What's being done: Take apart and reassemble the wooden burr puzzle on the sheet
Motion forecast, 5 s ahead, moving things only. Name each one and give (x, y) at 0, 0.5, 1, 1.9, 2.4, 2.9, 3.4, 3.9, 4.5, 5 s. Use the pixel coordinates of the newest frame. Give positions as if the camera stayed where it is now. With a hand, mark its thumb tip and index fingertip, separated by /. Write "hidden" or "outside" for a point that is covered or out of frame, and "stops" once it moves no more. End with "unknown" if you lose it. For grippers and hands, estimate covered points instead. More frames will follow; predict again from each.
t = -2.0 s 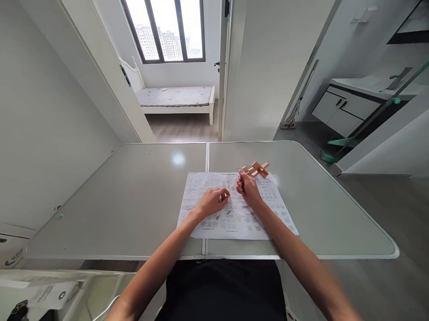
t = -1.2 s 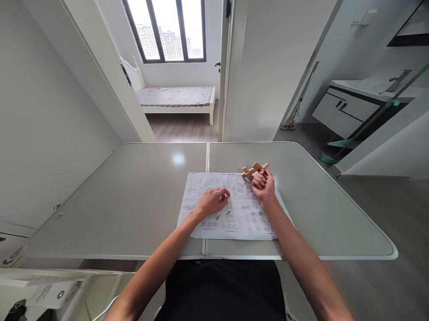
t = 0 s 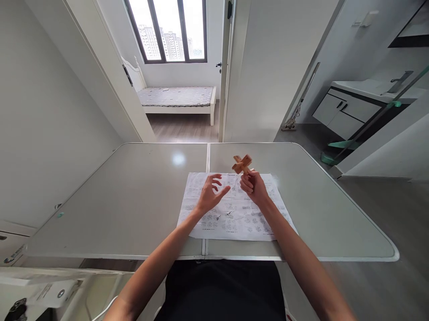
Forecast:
dark wooden puzzle slat with side notch: (243, 165) (224, 184) (225, 183) (225, 183) (223, 181) (224, 180) (222, 184) stops
dark wooden puzzle slat with cutout: (241, 164) (223, 183) (223, 182) (223, 181) (222, 181) (223, 180) (219, 184) stops
dark wooden puzzle slat with center slot: (242, 164) (224, 182) (226, 181) (226, 180) (225, 180) (224, 178) (221, 183) stops
left hand: (229, 187)/(223, 177) (230, 197)/(230, 176) (227, 193)/(228, 177) (228, 194)/(227, 176) (229, 192)/(223, 171) (228, 189)/(219, 169) (226, 193)/(220, 176) stops
right hand: (247, 172)/(252, 180) (233, 187)/(241, 194) (234, 186)/(241, 193) (233, 187)/(242, 195) (229, 185)/(231, 192) (230, 180)/(225, 180) (228, 183)/(225, 184) stops

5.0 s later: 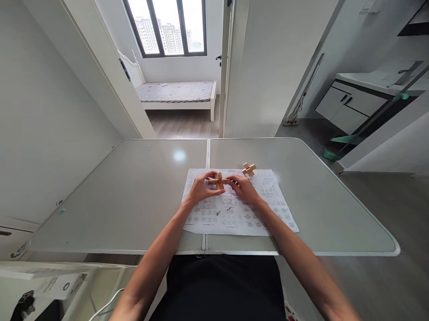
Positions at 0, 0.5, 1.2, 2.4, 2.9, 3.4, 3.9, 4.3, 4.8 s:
dark wooden puzzle slat with cutout: (219, 181) (219, 183) (218, 181) (198, 174) stops
dark wooden puzzle slat with center slot: (221, 181) (220, 182) (220, 180) (221, 177) (219, 181) (219, 181) (211, 177) (198, 171) (186, 169)
left hand: (224, 191)/(219, 175) (225, 193)/(220, 175) (224, 190)/(220, 173) (207, 176)/(194, 167) (206, 168)/(222, 173) (207, 170)/(225, 173) (206, 170)/(214, 168) (198, 166)/(203, 162) (189, 172)/(190, 164)

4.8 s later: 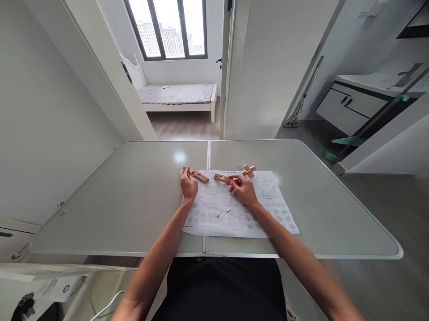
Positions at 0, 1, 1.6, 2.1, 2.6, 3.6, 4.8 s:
dark wooden puzzle slat with side notch: (222, 178) (219, 178) (221, 180) (212, 177) (206, 175) (202, 172) (202, 172)
dark wooden puzzle slat with center slot: (187, 170) hidden (191, 178) stops
light wooden burr puzzle: (249, 170) (249, 170) (249, 170) (249, 170) (249, 170) (228, 175) (223, 181)
left hand: (190, 173)/(190, 165) (198, 181)/(195, 169) (219, 186)/(222, 179) (216, 181)/(215, 177) (209, 179)/(208, 173) (222, 182)/(220, 172) (229, 192)/(225, 174)
right hand: (228, 179)/(228, 180) (225, 187)/(221, 184) (224, 188)/(221, 177) (226, 188)/(222, 177) (230, 181)/(230, 174) (235, 172)/(233, 176) (224, 187)/(226, 186)

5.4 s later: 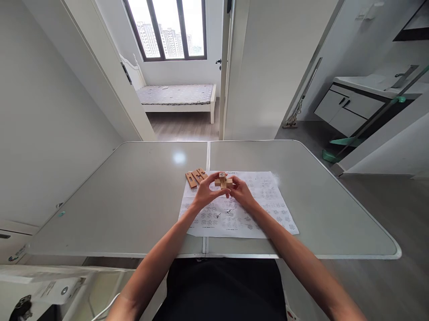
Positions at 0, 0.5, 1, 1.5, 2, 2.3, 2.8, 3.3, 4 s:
light wooden burr puzzle: (223, 181) (223, 181) (222, 182) (225, 184) (228, 182) (226, 189) (223, 190) (221, 192) (224, 189)
left hand: (230, 191)/(224, 174) (226, 187)/(223, 173) (223, 184)/(223, 172) (218, 180)/(222, 171) (218, 176)/(220, 172) (212, 174)/(214, 174) (220, 179)/(220, 180) stops
right hand: (223, 186)/(228, 187) (222, 190)/(222, 179) (225, 183)/(218, 184) (230, 181)/(224, 190) (231, 178)/(223, 182) (221, 189)/(221, 196) (218, 197)/(219, 198) (218, 196)/(217, 192) (227, 182)/(227, 184)

